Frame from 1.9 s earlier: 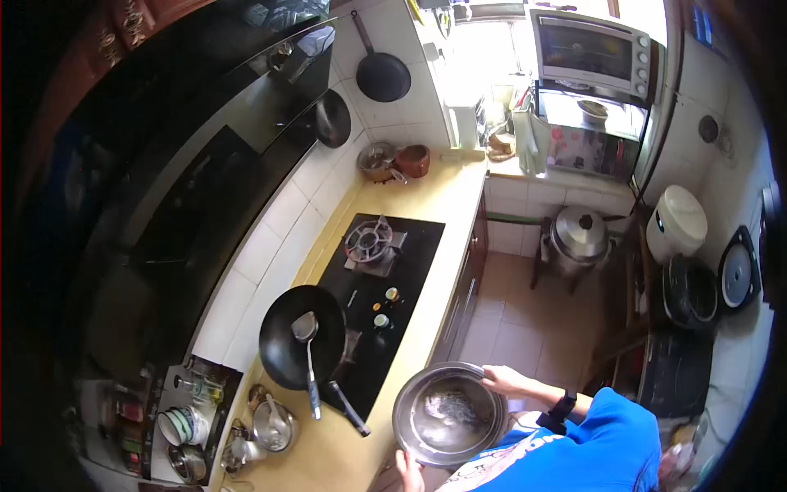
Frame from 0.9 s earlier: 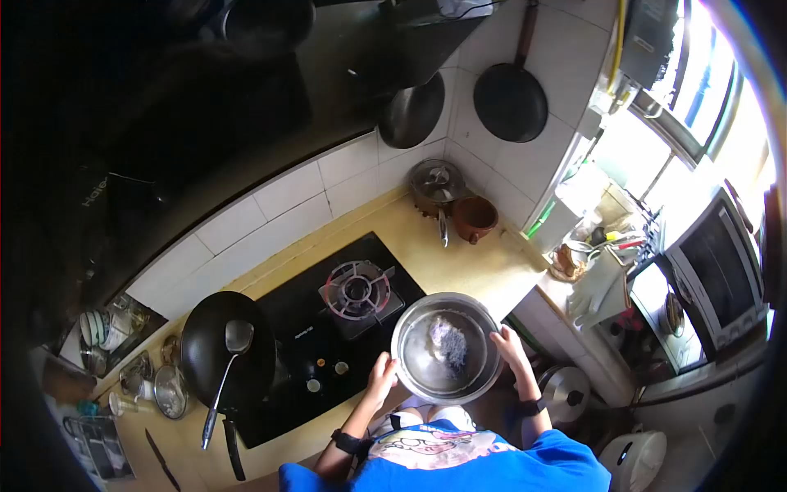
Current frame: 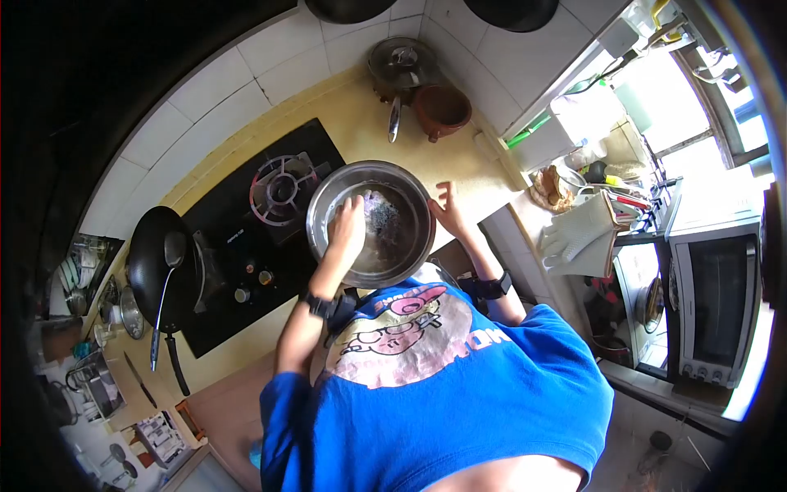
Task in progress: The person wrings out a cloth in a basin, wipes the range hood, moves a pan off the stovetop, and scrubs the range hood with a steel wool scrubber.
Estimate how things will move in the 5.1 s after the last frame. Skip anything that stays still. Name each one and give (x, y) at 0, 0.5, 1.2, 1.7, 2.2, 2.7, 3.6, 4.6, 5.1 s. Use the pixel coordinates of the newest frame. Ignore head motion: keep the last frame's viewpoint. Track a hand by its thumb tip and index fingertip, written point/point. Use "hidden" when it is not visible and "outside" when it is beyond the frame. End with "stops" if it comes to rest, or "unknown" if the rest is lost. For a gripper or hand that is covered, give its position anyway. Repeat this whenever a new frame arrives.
purple and white cloth: (371, 203) (360, 211) (337, 214) (361, 228) (356, 230) (362, 234) (344, 221) (354, 213) (355, 232)
steel wool scrubber: (384, 218) (384, 218) (392, 245) hidden hidden hidden (386, 260) stops
left hand: (360, 213)/(359, 205) (357, 207)/(354, 199) (330, 203)/(323, 194) (347, 220)/(344, 200) (350, 213)/(350, 207) (348, 211)/(342, 215) (334, 196)/(334, 188) (343, 223)/(348, 215) (343, 213)/(342, 202)
right hand: (429, 201)/(438, 188) (403, 213)/(399, 208) (386, 224)/(386, 203) (379, 223)/(376, 207) (365, 223)/(365, 207) (365, 217)/(366, 205) (375, 233)/(379, 226) (371, 234)/(377, 205) (367, 220)/(359, 201)

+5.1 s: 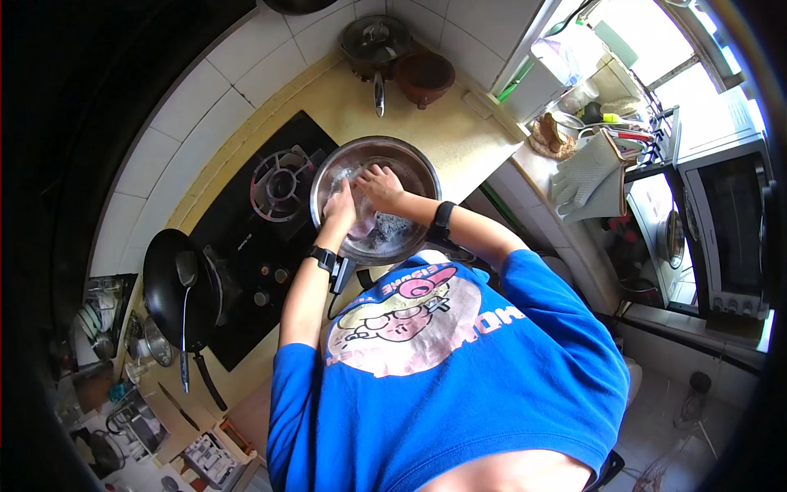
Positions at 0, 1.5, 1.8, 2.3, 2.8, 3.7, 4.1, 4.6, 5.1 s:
purple and white cloth: (362, 212) (361, 186) (366, 180) (384, 177) (393, 198) (379, 203) (378, 199) (378, 192) (376, 182)
left hand: (346, 196)/(343, 184) (371, 198)/(361, 171) (374, 193)/(367, 176) (382, 180)/(382, 165) (388, 188)/(394, 176) (376, 196)/(374, 193) (376, 192)/(374, 183) (374, 209)/(374, 180) (360, 179)/(359, 172)
right hand: (371, 198)/(359, 180) (371, 184)/(365, 174) (375, 186)/(367, 177) (402, 171)/(394, 173) (388, 179)/(373, 197) (370, 216)/(369, 218) (381, 199)/(381, 192) (381, 202)/(379, 177) (387, 170)/(382, 166)

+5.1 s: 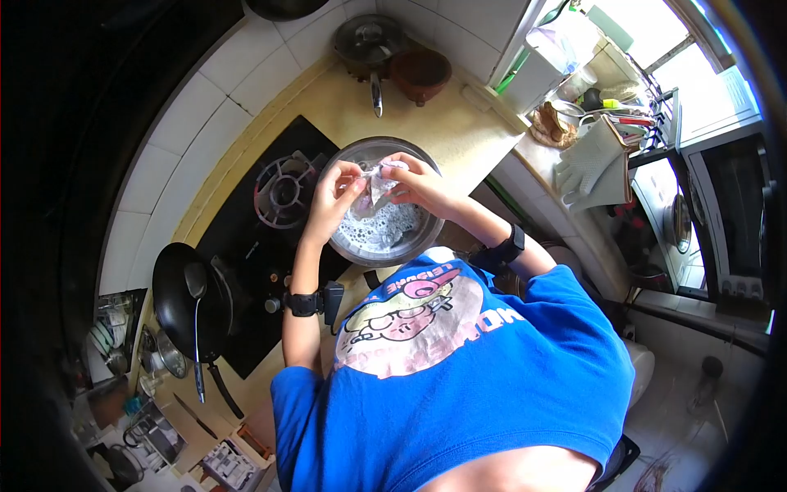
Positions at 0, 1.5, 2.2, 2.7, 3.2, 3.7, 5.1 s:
round stainless steel basin: (381, 202) (381, 202) (381, 202) (381, 202) (377, 202) (395, 191) (423, 154)
purple and white cloth: (379, 184) (371, 165) (387, 153) (383, 176) (341, 175) (224, 195) (115, 121)
left hand: (362, 182)/(361, 175) (353, 151)/(349, 147) (338, 164)/(341, 161) (384, 158)/(387, 148) (310, 167)/(330, 156) (185, 206)/(199, 181) (65, 196)/(82, 126)
right hand: (389, 172)/(383, 168) (394, 164)/(396, 150) (407, 115)/(411, 106) (368, 117)/(366, 108) (427, 184)/(441, 175) (447, 175)/(451, 161) (482, 163)/(484, 158)

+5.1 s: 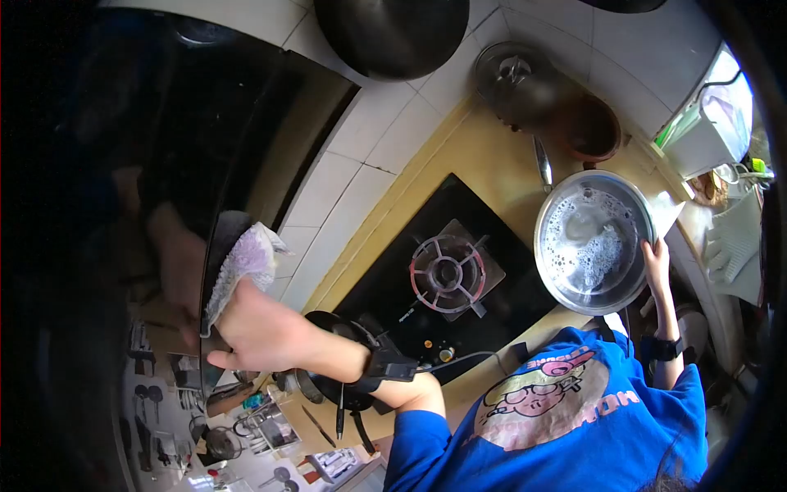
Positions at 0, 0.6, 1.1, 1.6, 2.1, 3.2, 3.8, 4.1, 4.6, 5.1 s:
purple and white cloth: (243, 267) (294, 152) (255, 242) (310, 125) (273, 215) (313, 130) (229, 288) (245, 257) (326, 137) (232, 318)
left hand: (209, 354)/(201, 293) (276, 163)/(251, 163) (232, 255)/(219, 250) (298, 134)/(276, 133) (247, 227)/(247, 227) (242, 162)/(257, 124) (211, 328)/(214, 306) (209, 293)/(216, 257) (272, 144)/(299, 112) (217, 325)/(207, 310)

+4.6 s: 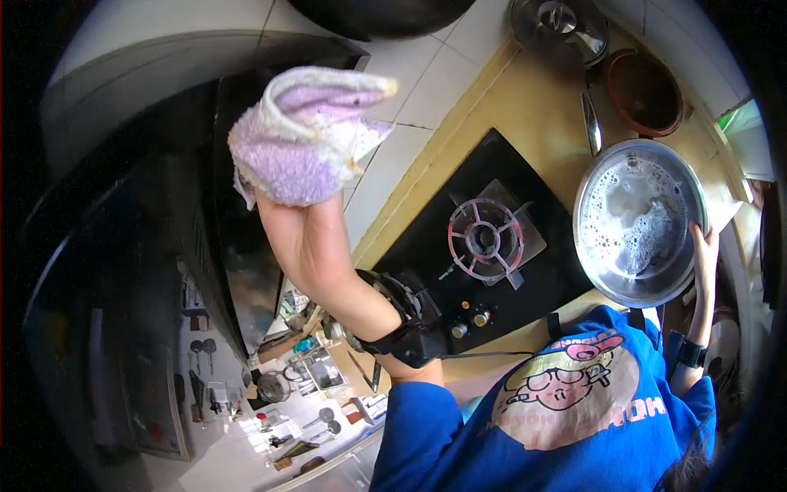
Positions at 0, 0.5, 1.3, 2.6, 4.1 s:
purple and white cloth: (307, 138) (263, 296) (271, 247) (260, 298) (378, 359)
left hand: (249, 159)/(270, 118) (248, 305)/(240, 290) (253, 242)/(253, 249) (239, 316)/(248, 316) (354, 372)/(356, 355)
right hand: (695, 223)/(699, 213) (695, 220)/(698, 211) (697, 219)/(702, 210) (696, 225)/(703, 212) (636, 233)/(645, 184)

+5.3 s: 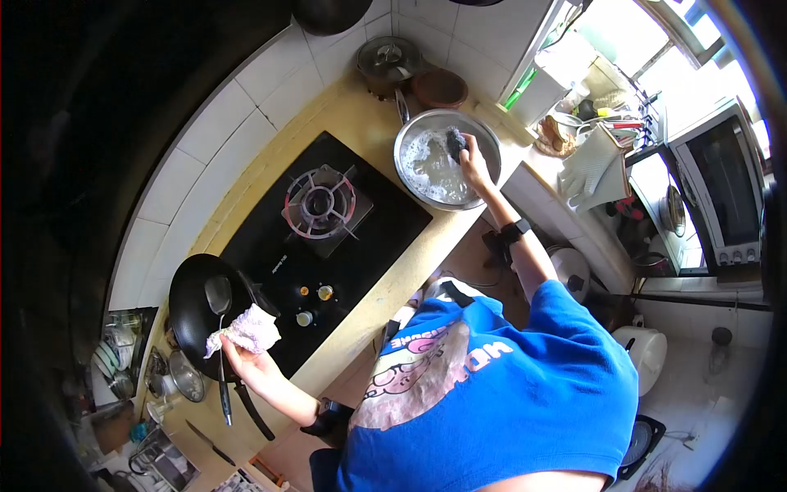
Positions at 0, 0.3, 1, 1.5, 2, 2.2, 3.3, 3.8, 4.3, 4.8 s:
purple and white cloth: (246, 331) (260, 339) (320, 334) (328, 303) (321, 303) (317, 304) (296, 299) stops
steel wool scrubber: (456, 143) (459, 140) (445, 127) (402, 101) (223, 49) (199, 50) (155, 144) (128, 186) (125, 178) (125, 177)
left hand: (220, 342)/(226, 324) (234, 354)/(239, 338) (295, 347)/(296, 332) (309, 300)/(312, 293) (306, 308)/(307, 295) (305, 308)/(307, 294) (283, 303)/(287, 291) (284, 301)/(287, 290) (275, 302)/(279, 289) (278, 307)/(280, 296)
right hand: (462, 149)/(463, 132) (459, 149)/(463, 136) (444, 125)/(449, 118) (404, 103)/(409, 94) (215, 61)/(238, 37) (189, 77)/(210, 48) (142, 140)/(149, 125) (126, 188)/(125, 171) (124, 179)/(127, 167) (125, 182)/(131, 168)

